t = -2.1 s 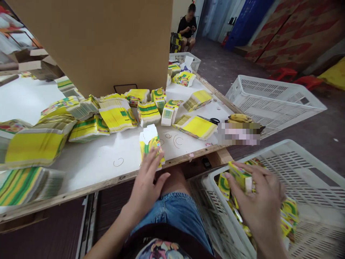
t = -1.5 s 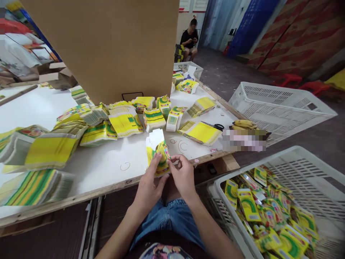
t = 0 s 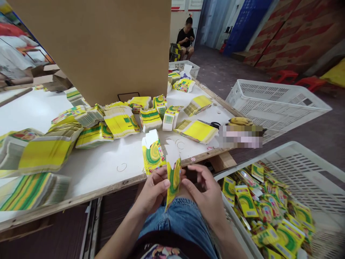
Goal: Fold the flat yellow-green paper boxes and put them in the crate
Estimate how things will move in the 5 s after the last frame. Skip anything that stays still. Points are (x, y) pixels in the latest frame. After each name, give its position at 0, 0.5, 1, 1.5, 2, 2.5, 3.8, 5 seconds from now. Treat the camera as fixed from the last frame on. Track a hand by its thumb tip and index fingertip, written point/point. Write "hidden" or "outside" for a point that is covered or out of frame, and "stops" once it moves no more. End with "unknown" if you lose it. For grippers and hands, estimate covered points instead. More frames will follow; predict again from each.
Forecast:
yellow-green paper box: (173, 178) (167, 185) (171, 188) (177, 178) (182, 202) (182, 192) hidden hidden
yellow-green paper box: (153, 153) (153, 153) (153, 153) (153, 153) (153, 153) (153, 153) (155, 153) (165, 187)
left hand: (171, 181)/(179, 169) (167, 182)/(178, 176) (174, 184)/(180, 175) (174, 178)/(171, 165) (179, 199)/(176, 175) (181, 191)/(182, 172) (152, 171)/(146, 154) (169, 187)/(177, 175)
right hand: (182, 180)/(185, 169) (177, 182)/(177, 168) (178, 186)/(178, 176) (182, 177)/(181, 177) (188, 183)/(186, 190) (188, 185)/(187, 173) (167, 159)/(169, 158) (177, 186)/(177, 185)

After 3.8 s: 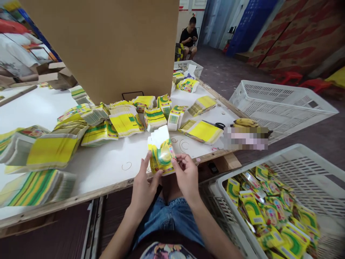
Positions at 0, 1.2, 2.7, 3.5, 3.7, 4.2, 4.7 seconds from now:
yellow-green paper box: (162, 153) (176, 187) (198, 204) (199, 200) (203, 200) hidden hidden
yellow-green paper box: hidden (159, 153) (159, 153) (159, 153) (159, 153) (159, 152) (165, 165)
left hand: (159, 170)/(152, 153) (178, 186)/(185, 175) (194, 198)/(190, 174) (196, 193)/(193, 177) (198, 193)/(198, 179) (167, 170)/(165, 157) (159, 166)/(163, 156)
right hand: (173, 159)/(175, 158) (185, 186)/(186, 185) (208, 182)/(207, 181) (202, 183)/(198, 178) (211, 185)/(207, 182) (175, 162)/(176, 157) (174, 167)/(177, 165)

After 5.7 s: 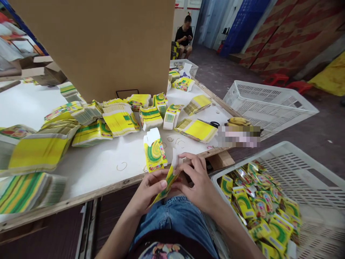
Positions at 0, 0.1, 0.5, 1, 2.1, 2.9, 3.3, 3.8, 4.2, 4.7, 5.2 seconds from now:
yellow-green paper box: (168, 181) (167, 183) (174, 177) (182, 195) (182, 189) (186, 183) (185, 186) hidden hidden hidden hidden
yellow-green paper box: (154, 152) (154, 152) (154, 152) (154, 152) (154, 152) (154, 152) (154, 152) (153, 150) (155, 150) (157, 150) (161, 176)
left hand: (168, 183)/(175, 172) (169, 179)/(175, 170) (171, 173)/(173, 165) (177, 192)/(177, 175) (178, 186)/(180, 167) (180, 187)/(179, 169) (182, 186)/(181, 169) (162, 171)/(162, 157) (163, 172)/(162, 156) (158, 169)/(155, 154) (159, 171)/(167, 161)
right hand: (174, 182)/(176, 177) (171, 185)/(172, 177) (179, 172)/(181, 180) (189, 181)/(186, 182) (187, 181)/(185, 168) (191, 174)/(189, 170) (191, 175)/(192, 167) (229, 168)/(231, 169) (166, 158)/(165, 156) (168, 157)/(169, 157) (171, 174)/(176, 167)

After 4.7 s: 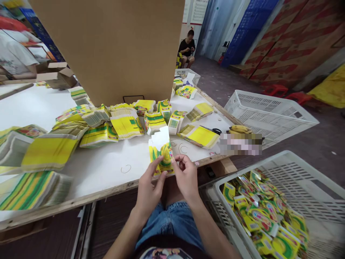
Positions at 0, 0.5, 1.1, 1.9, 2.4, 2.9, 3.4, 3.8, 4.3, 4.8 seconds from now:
yellow-green paper box: (163, 153) (167, 177) (171, 187) (183, 175) (188, 201) (188, 195) (187, 192) (227, 190) hidden hidden
yellow-green paper box: hidden (161, 154) (161, 154) (161, 154) (161, 154) (161, 154) (161, 154) (161, 154) (159, 153) (165, 168)
left hand: (164, 171)/(162, 157) (166, 173)/(173, 164) (171, 179)/(174, 171) (180, 179)/(172, 161) (182, 197)/(182, 178) (184, 192)/(182, 172) (184, 190)/(183, 172) (175, 181)/(175, 165) (166, 177)/(165, 159) (163, 172)/(170, 161)
right hand: (173, 160)/(174, 161) (176, 177)/(181, 170) (179, 185)/(177, 183) (190, 176)/(191, 172) (197, 185)/(192, 184) (202, 182)/(191, 174) (191, 183)/(191, 172) (227, 178)/(226, 173) (169, 165)/(169, 160) (176, 173)/(176, 169)

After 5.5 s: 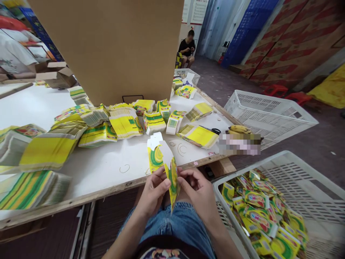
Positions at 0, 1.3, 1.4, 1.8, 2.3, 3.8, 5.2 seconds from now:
yellow-green paper box: (171, 180) (165, 183) (168, 182) (175, 183) (178, 198) hidden hidden
yellow-green paper box: (156, 153) (156, 153) (156, 153) (156, 153) (156, 153) (157, 154) (182, 179)
left hand: (171, 181)/(176, 168) (169, 175)/(174, 168) (170, 176)/(173, 169) (177, 184)/(171, 161) (181, 195)/(178, 172) (160, 171)/(158, 154) (182, 183)/(188, 167)
right hand: (178, 178)/(179, 173) (177, 175)/(176, 173) (177, 173)/(178, 179) (183, 172)/(187, 164) (188, 176)/(187, 182) (204, 171)/(204, 165) (185, 180)/(184, 173)

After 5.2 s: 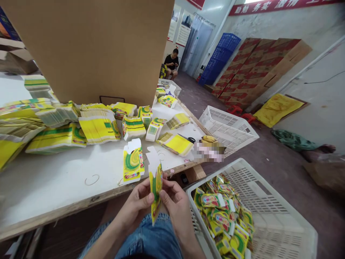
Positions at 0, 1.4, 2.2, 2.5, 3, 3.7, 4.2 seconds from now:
yellow-green paper box: (156, 189) (162, 190) (168, 208) (167, 204) (166, 208) hidden hidden
yellow-green paper box: (132, 162) (132, 162) (132, 162) (132, 162) (132, 162) (134, 161) (156, 176)
left hand: (156, 194)/(163, 176) (161, 188)/(161, 180) (167, 204)/(165, 176) (165, 200)/(166, 182) (166, 198)/(167, 178) (132, 182)/(136, 169) (146, 200)/(159, 193)
right hand: (159, 190)/(159, 182) (167, 188)/(165, 193) (178, 187)/(174, 178) (176, 191)/(170, 184) (169, 190)/(167, 178) (179, 186)/(177, 183) (166, 181)/(158, 182)

